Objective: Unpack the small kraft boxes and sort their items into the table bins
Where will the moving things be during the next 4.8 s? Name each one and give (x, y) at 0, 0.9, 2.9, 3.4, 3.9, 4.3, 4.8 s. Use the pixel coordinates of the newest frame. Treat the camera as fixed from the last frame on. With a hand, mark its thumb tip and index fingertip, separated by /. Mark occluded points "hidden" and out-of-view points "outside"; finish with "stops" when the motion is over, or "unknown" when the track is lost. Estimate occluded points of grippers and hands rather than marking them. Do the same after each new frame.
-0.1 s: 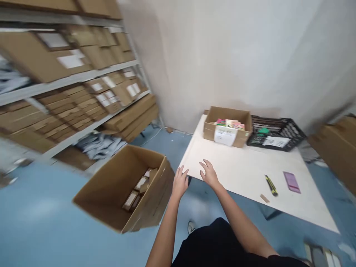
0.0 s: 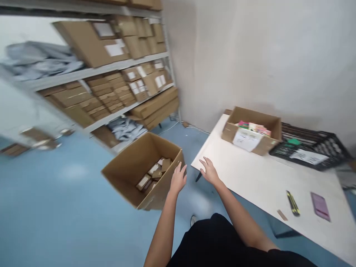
small taped kraft box with white label: hidden (147, 158) (162, 178) (151, 170) (142, 150) (180, 140) (245, 150)
left hand: (184, 176)/(186, 166) (146, 175)/(144, 170) (163, 181)/(159, 181) (151, 174)/(148, 171) (143, 158)/(141, 150) (174, 147)/(178, 139) (234, 157)/(241, 152)
right hand: (202, 169)/(199, 161) (159, 157)/(155, 153) unknown

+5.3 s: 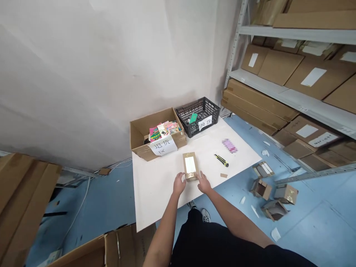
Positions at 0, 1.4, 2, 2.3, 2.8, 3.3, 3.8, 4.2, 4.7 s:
yellow and black utility knife: (222, 160) (213, 156) (194, 158) (195, 160) (214, 177) (210, 155) (208, 154) (209, 159) (209, 159)
left hand: (186, 181)/(186, 173) (200, 172)/(190, 157) (199, 172)/(190, 158) (197, 172)/(189, 157) (198, 171)/(191, 157) (200, 170)/(190, 161) (197, 167)/(194, 161) stops
right hand: (201, 186)/(195, 174) (215, 159)/(214, 156) (196, 161)/(191, 156) (198, 166)/(194, 159) (217, 180)/(212, 174) (204, 162)/(210, 153) (206, 152)/(206, 152) (205, 156)/(208, 159) (205, 157)/(208, 159)

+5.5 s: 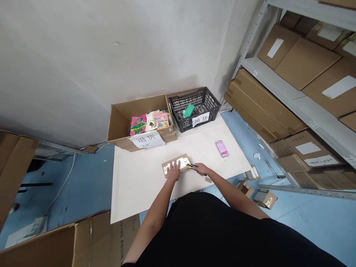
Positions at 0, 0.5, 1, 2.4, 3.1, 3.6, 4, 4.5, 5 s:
small taped kraft box with white label: (176, 165) (176, 167) (177, 167) (178, 168) (167, 168) stops
yellow and black utility knife: (194, 167) (196, 164) (196, 164) (195, 167) (180, 159) (184, 161) (188, 170) (185, 167) (187, 169)
left hand: (181, 170)/(179, 162) (181, 171)/(179, 162) (180, 171)/(179, 162) (173, 173)/(171, 163) (159, 175)/(163, 167) (173, 176)/(169, 163) (174, 173)/(166, 164) stops
right hand: (191, 167)/(195, 169) (193, 162)/(196, 165) (191, 161)/(195, 164) (192, 169)/(194, 170) (175, 164)/(181, 156) (179, 164)/(184, 159) (182, 165)/(185, 167) (179, 162)/(182, 167) (180, 165)/(184, 169)

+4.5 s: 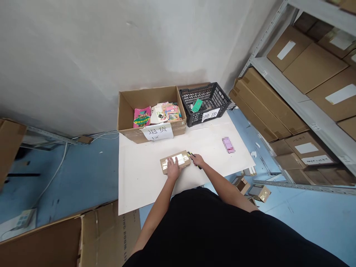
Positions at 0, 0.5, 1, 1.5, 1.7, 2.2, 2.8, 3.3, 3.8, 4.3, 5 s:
small taped kraft box with white label: (175, 162) (175, 163) (176, 162) (189, 162) (189, 162) (176, 162) (163, 169) (176, 163) (176, 163) stops
yellow and black utility knife: (195, 159) (197, 162) (200, 166) (199, 151) (197, 156) (187, 166) (176, 171) (185, 162) (174, 156) (176, 157) (190, 177)
left hand: (182, 166)/(176, 157) (182, 168)/(176, 158) (181, 166)/(175, 157) (189, 172)/(188, 163) (185, 173)/(186, 164) (175, 180)/(175, 165) (156, 177)/(152, 164) (175, 173)/(169, 156) (178, 172)/(173, 154) stops
right hand: (189, 155)/(192, 159) (190, 158)/(194, 162) (194, 161)/(197, 165) (193, 152)/(197, 152) (195, 151)/(196, 153) (185, 159)/(186, 162) (171, 165)/(172, 167) (181, 161)/(182, 155) (173, 157)/(173, 150) (177, 160)/(176, 153) (194, 185)/(190, 178)

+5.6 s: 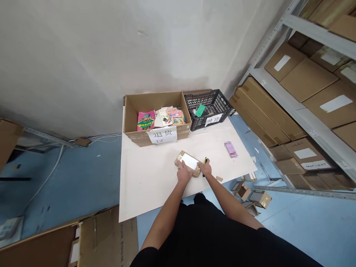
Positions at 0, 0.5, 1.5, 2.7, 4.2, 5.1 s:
small taped kraft box with white label: (188, 163) (196, 162) hidden (203, 162) (199, 159) (199, 159)
yellow and black utility knife: (206, 164) (216, 157) (219, 162) (208, 146) (220, 162) (222, 167)
left hand: (193, 170)/(183, 160) (198, 171)/(194, 163) unknown
right hand: (199, 162)/(207, 159) (214, 150)/(212, 154) (210, 157)/(212, 161) (204, 150)/(206, 148) (213, 157)/(215, 163) (214, 161)/(217, 167)

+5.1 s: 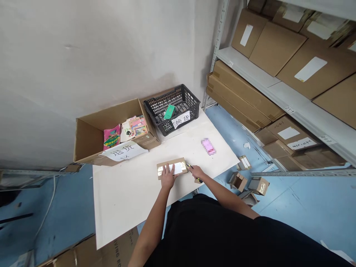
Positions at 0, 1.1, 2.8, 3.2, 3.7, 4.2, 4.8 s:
small taped kraft box with white label: (172, 168) (172, 172) (174, 172) (174, 171) (173, 173) (170, 174) (152, 178)
yellow and black utility knife: (194, 173) (195, 165) stops
left hand: (177, 174)/(173, 165) (169, 176)/(162, 170) (162, 176)/(165, 179) (169, 178)/(170, 173) (178, 188)/(176, 183) (176, 190)/(178, 189) (154, 196)/(157, 194)
right hand: (187, 167)/(191, 173) (175, 170)/(181, 161) (183, 168)/(183, 159) (181, 170)/(176, 167) (176, 164)/(170, 154) (172, 169)/(167, 163) (154, 184)/(151, 172)

